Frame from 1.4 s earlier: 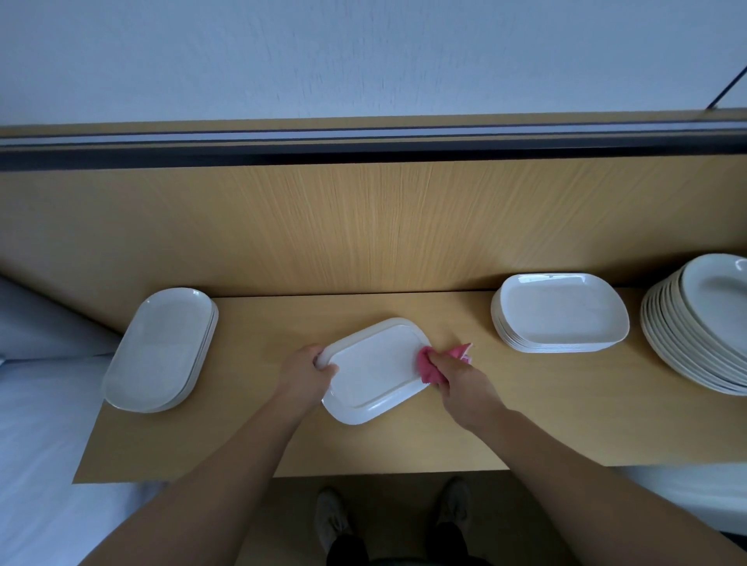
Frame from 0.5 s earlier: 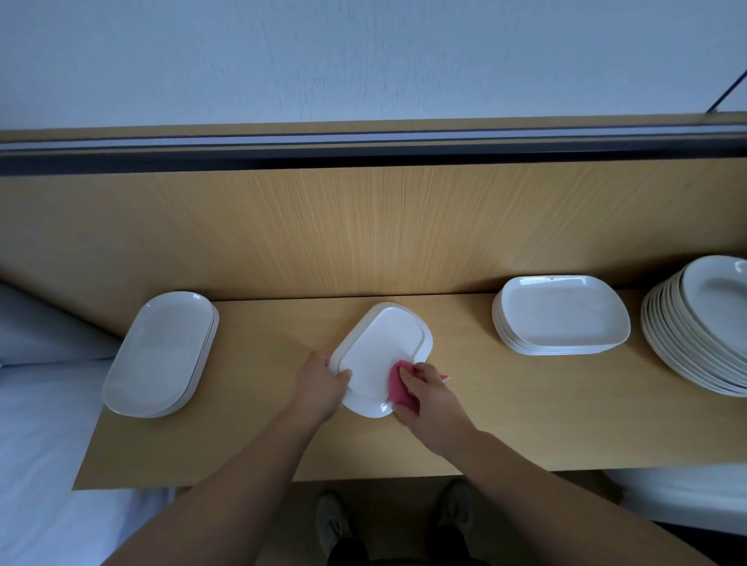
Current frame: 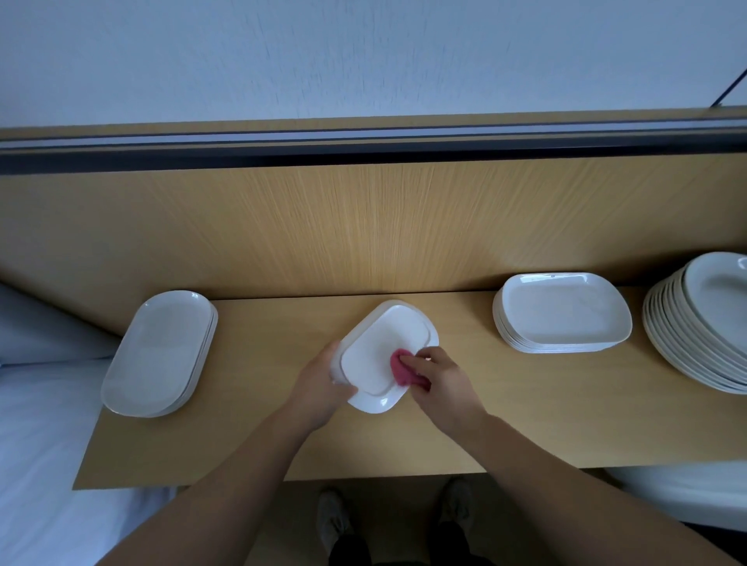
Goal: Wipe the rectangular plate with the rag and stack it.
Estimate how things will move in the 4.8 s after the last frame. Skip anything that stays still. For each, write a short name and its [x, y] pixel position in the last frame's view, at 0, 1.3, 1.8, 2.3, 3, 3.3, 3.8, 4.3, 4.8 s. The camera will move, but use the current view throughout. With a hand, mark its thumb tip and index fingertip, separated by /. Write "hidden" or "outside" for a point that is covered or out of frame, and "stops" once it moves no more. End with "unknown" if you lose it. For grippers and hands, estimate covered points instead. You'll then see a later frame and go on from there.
pink rag: [404, 368] [402, 335] [399, 381] [421, 335] [299, 335] [243, 345] [221, 355] [247, 349] [394, 333]
white rectangular plate: [384, 356] [387, 359] [396, 359] [390, 339] [220, 339] [180, 360] [192, 349] [192, 342] [171, 339]
left hand: [358, 383]/[353, 351] [362, 395]/[347, 350] [369, 394]/[356, 354] [383, 365]/[382, 356] [183, 396]/[194, 383] [132, 413]/[147, 391] [145, 414]/[168, 386] [170, 395]/[185, 369] [314, 335]/[328, 313]
right hand: [417, 385]/[400, 360] [412, 344]/[395, 330] [409, 394]/[392, 378] [421, 345]/[407, 327] [306, 350]/[283, 331] [254, 356]/[230, 340] [234, 369]/[210, 351] [258, 363]/[238, 344] [395, 344]/[385, 326]

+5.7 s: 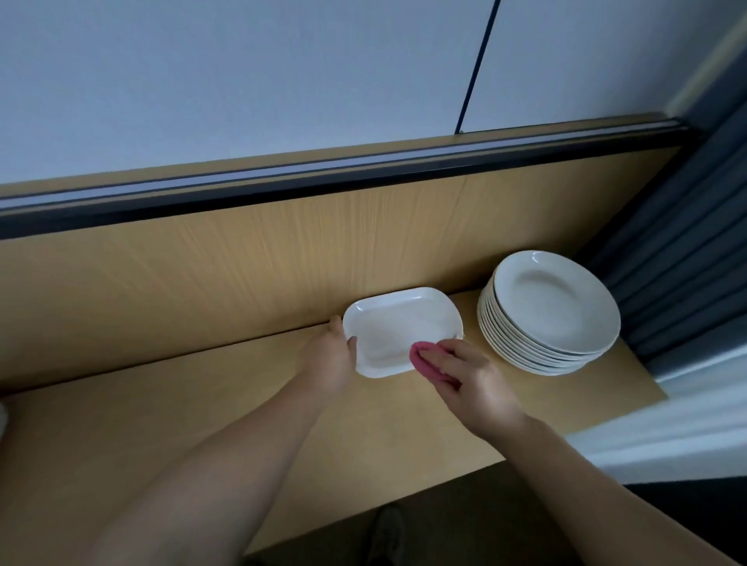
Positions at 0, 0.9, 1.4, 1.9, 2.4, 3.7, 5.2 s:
pink rag: [427, 361] [439, 355] [397, 334] [307, 377] [282, 390] [265, 396] [215, 441]
white rectangular plate: [403, 328] [397, 328] [340, 352] [277, 413] [280, 416] [286, 422] [288, 417]
left hand: [351, 335]/[337, 326] [341, 345]/[340, 332] [260, 364]/[271, 352] [178, 433]/[189, 417] [181, 433]/[192, 422] [210, 476]/[196, 402] [208, 481]/[202, 448]
right hand: [424, 368]/[417, 349] [440, 363]/[429, 341] [395, 339]/[386, 320] [304, 384]/[295, 362] [280, 395]/[274, 378] [258, 422]/[259, 377] [214, 452]/[208, 417]

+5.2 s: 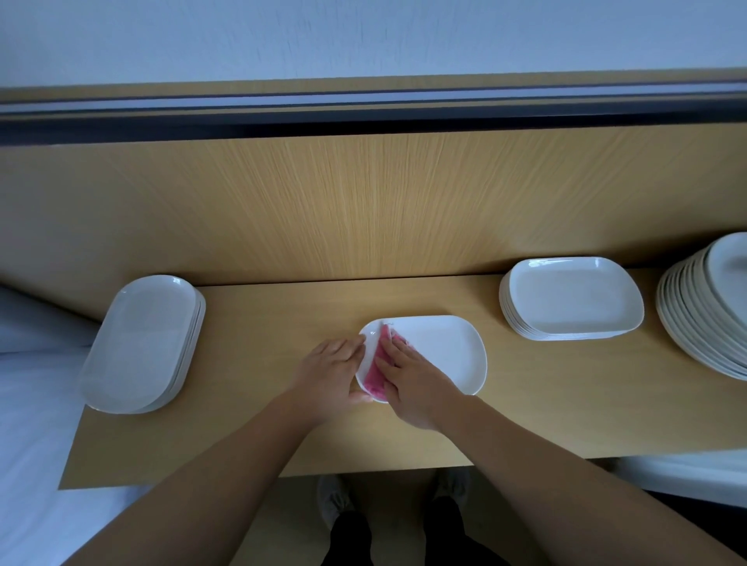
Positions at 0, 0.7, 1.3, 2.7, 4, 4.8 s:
pink rag: [381, 364] [444, 379] [443, 338] [467, 355] [459, 320] [375, 319]
white rectangular plate: [421, 357] [418, 357] [418, 357] [419, 357] [415, 359] [404, 361]
left hand: [377, 398]/[357, 367] [364, 411]/[355, 357] [372, 406]/[379, 362] [357, 407]/[356, 399] [375, 339]/[382, 337] [363, 341]/[361, 323]
right hand: [382, 373]/[373, 340] [451, 397]/[433, 371] [471, 357]/[439, 338] [477, 373]/[462, 352] [470, 342]/[458, 312] [394, 329]/[364, 310]

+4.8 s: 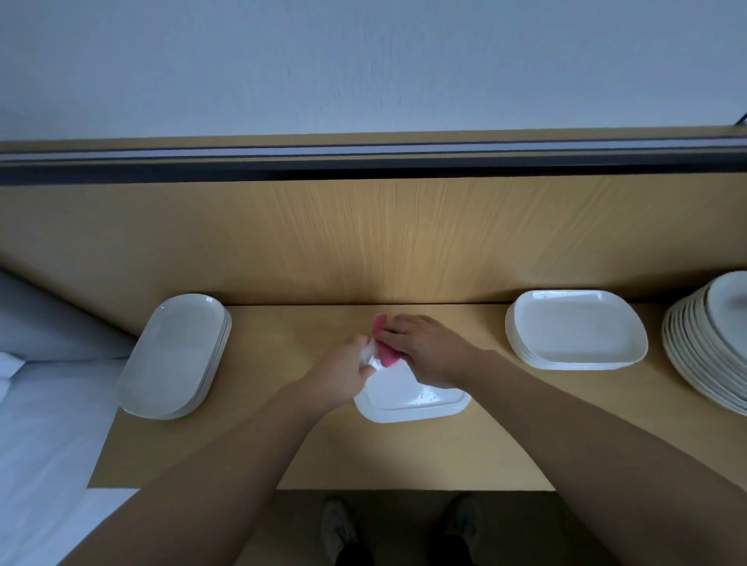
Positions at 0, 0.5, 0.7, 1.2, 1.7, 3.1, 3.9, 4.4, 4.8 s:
pink rag: [385, 342] [416, 344] [434, 342] [448, 359] [448, 360] [414, 396] [434, 360] [399, 361] [434, 340]
left hand: [373, 362]/[372, 344] [372, 366]/[367, 351] [370, 367]/[366, 349] [373, 381]/[385, 354] [371, 418]/[368, 368] [383, 415]/[370, 366] [384, 414]/[370, 369] [390, 413]/[376, 367] [391, 412]/[375, 367]
right hand: [402, 351]/[375, 333] [427, 348]/[405, 327] [445, 351]/[426, 324] [454, 367]/[442, 338] [452, 372]/[442, 345] [423, 433]/[410, 401] [436, 379]/[425, 355] [389, 382]/[383, 360] [427, 352]/[426, 332]

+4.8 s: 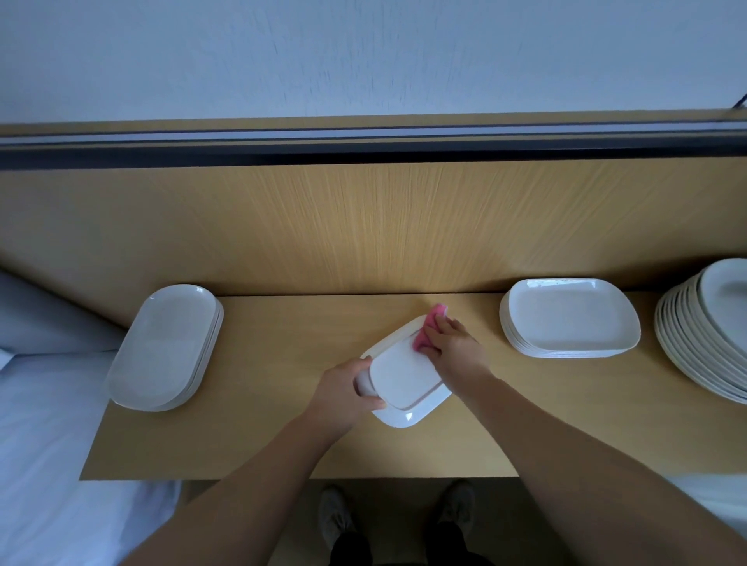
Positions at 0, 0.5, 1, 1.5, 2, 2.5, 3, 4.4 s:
pink rag: [428, 329] [444, 329] [409, 302] [307, 312] [255, 328] [269, 336] [389, 326] [639, 310]
white rectangular plate: [407, 371] [410, 372] [358, 342] [230, 331] [201, 345] [201, 336] [171, 341] [171, 341]
white rectangular plate: [573, 315] [573, 315] [573, 315] [573, 315] [573, 315] [573, 315] [573, 315] [554, 316]
left hand: [385, 401]/[369, 356] [378, 372]/[372, 354] [335, 367]/[333, 353] [178, 393]/[185, 383] [150, 400]/[168, 378] [161, 395]/[180, 379] [294, 346]/[295, 332] [508, 304]/[506, 305]
right hand: [422, 341]/[421, 322] [450, 345]/[441, 342] [414, 324]/[400, 285] [319, 336]/[301, 303] [266, 351]/[249, 322] [276, 357]/[266, 329] [394, 353]/[384, 334] [637, 332]/[631, 297]

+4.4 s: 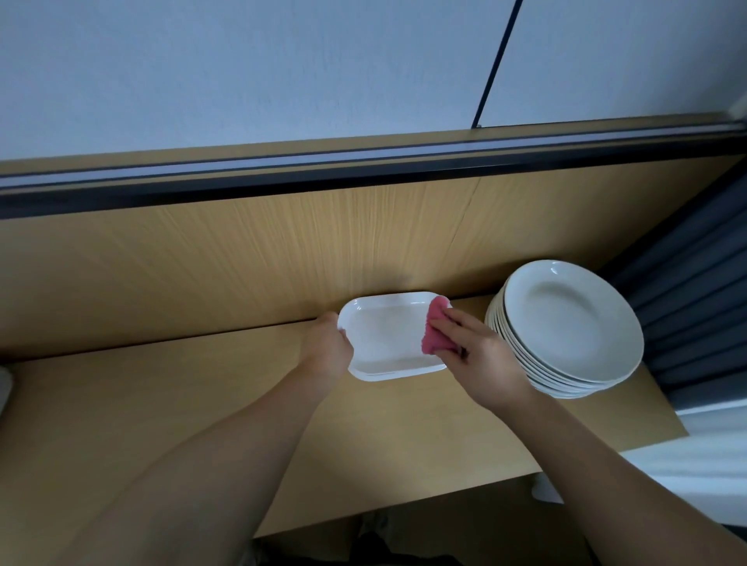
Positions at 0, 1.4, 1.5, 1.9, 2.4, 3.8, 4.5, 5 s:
pink rag: [437, 327] [229, 376] [227, 380] [232, 390] [232, 399] [197, 459] [214, 399] [261, 381]
white rectangular plate: [396, 333] [221, 416] [222, 417] [228, 423] [235, 422] [233, 422] [228, 415] [235, 414]
left hand: [338, 329]/[339, 330] [134, 422]/[146, 413] [136, 423]/[148, 416] [169, 462]/[160, 394] [171, 479]/[157, 397] [166, 478]/[163, 402] [168, 481]/[186, 424] [180, 470]/[192, 424]
right hand: [439, 348]/[428, 314] [236, 402]/[220, 380] [235, 406]/[221, 387] [239, 415]/[228, 387] [231, 433]/[228, 382] [197, 480]/[182, 459] [236, 426]/[219, 423] [271, 399]/[263, 386]

